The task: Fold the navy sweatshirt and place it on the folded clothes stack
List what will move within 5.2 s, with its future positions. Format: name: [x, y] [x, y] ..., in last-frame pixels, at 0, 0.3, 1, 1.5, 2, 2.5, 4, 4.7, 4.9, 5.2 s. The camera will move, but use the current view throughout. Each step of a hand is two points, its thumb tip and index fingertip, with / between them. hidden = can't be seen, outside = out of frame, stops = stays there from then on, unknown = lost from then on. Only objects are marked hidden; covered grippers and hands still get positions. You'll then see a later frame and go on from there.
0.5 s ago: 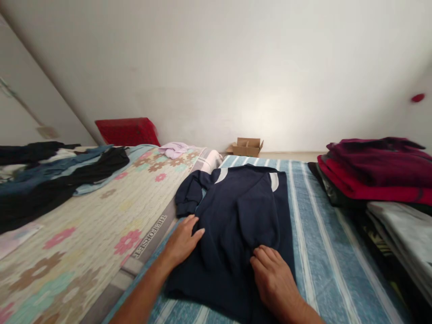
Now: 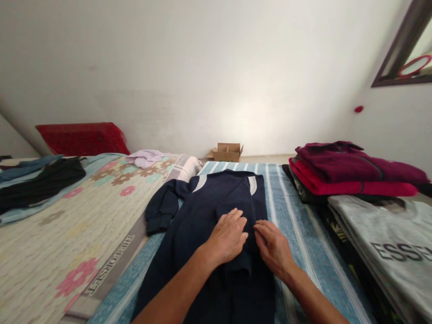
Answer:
navy sweatshirt: [219, 229] [220, 217] [219, 210] [221, 211] [223, 221] [220, 227] [223, 228] [221, 228] [220, 228] [215, 228]
left hand: [245, 234]/[246, 224] [262, 199]/[263, 199] [272, 189]/[265, 182] [274, 187]/[267, 184] [274, 199]/[269, 195] [263, 261]/[262, 242] [260, 275]/[255, 247] [252, 274]/[256, 248] [250, 274]/[255, 248] [248, 293]/[247, 261]
right hand: [257, 234]/[250, 229] [253, 219]/[254, 208] [255, 218]/[255, 211] [256, 218]/[257, 212] [258, 220]/[258, 214] [264, 222]/[260, 219] outside [258, 293]/[257, 295] [257, 292]/[255, 292] [253, 292]/[251, 273]

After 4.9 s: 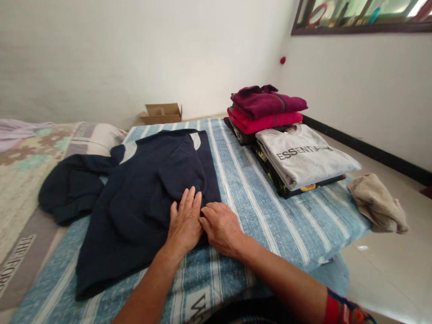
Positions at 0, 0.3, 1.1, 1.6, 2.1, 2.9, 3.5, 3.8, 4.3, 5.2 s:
navy sweatshirt: [155, 189] [149, 191] [154, 201] [149, 207] [149, 205] [155, 203] [156, 199] stops
left hand: [198, 213]/[200, 194] [198, 225]/[194, 205] [100, 303]/[95, 272] [68, 323]/[84, 298] outside [76, 300]/[81, 284] [89, 260]/[87, 254] [82, 260]/[80, 261] [75, 262]/[64, 279] [71, 255]/[76, 249]
right hand: [202, 219]/[202, 221] [198, 221]/[195, 210] [195, 240]/[192, 228] [155, 278]/[143, 268] [135, 304]/[118, 278] [134, 310]/[112, 282] [123, 318]/[108, 280] [112, 321]/[105, 277] [118, 323]/[110, 280] [131, 284]/[113, 282]

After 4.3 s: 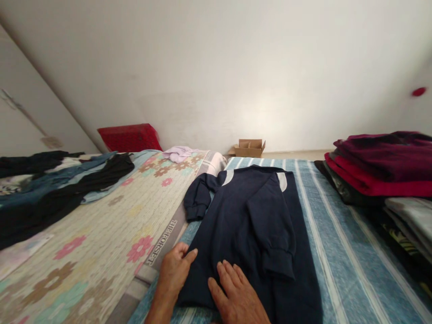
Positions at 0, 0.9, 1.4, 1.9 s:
navy sweatshirt: [248, 221] [247, 220] [246, 215] [253, 210]
left hand: [196, 249]/[189, 258] [196, 242]/[197, 237] [233, 229]/[230, 216] [257, 221]/[258, 215]
right hand: outside/[207, 281] [214, 296]/[205, 282] unknown

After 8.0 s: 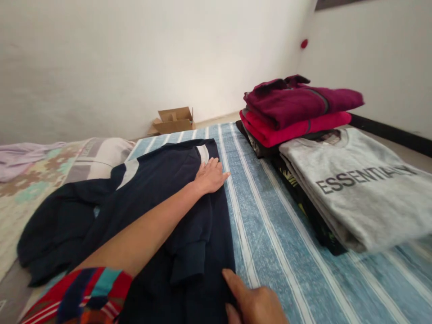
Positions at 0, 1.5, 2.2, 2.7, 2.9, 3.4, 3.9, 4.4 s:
navy sweatshirt: [165, 212] [150, 236] [147, 246] [142, 257] [140, 261] [140, 263] [147, 251] [149, 252]
left hand: [230, 172]/[222, 167] [234, 233]/[228, 210] [229, 255]/[221, 228] [214, 277]/[207, 245] [154, 316]/[156, 280] outside outside outside
right hand: [231, 317]/[223, 275] outside/[208, 306] outside/[214, 313] outside/[216, 320] outside/[215, 319] outside outside/[173, 297] outside/[176, 297]

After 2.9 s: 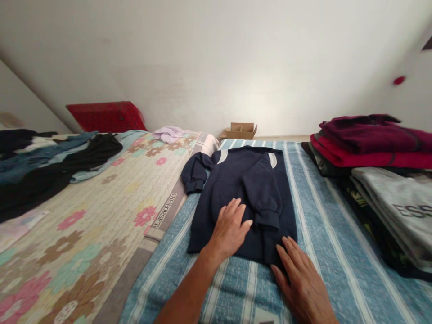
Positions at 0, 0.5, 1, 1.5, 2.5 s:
left hand: [249, 221]/[247, 207] [224, 236]/[224, 223] [220, 235]/[221, 220] [200, 231]/[193, 223] [198, 226]/[196, 218]
right hand: [273, 268]/[277, 248] [259, 250]/[258, 232] [249, 247]/[250, 224] [249, 248]/[251, 226] [222, 246]/[220, 225]

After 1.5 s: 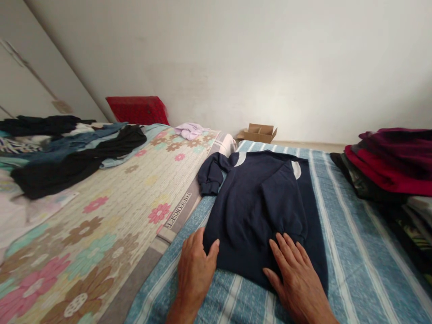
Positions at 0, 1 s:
right hand: [266, 269]/[270, 243] [236, 260]/[235, 234]

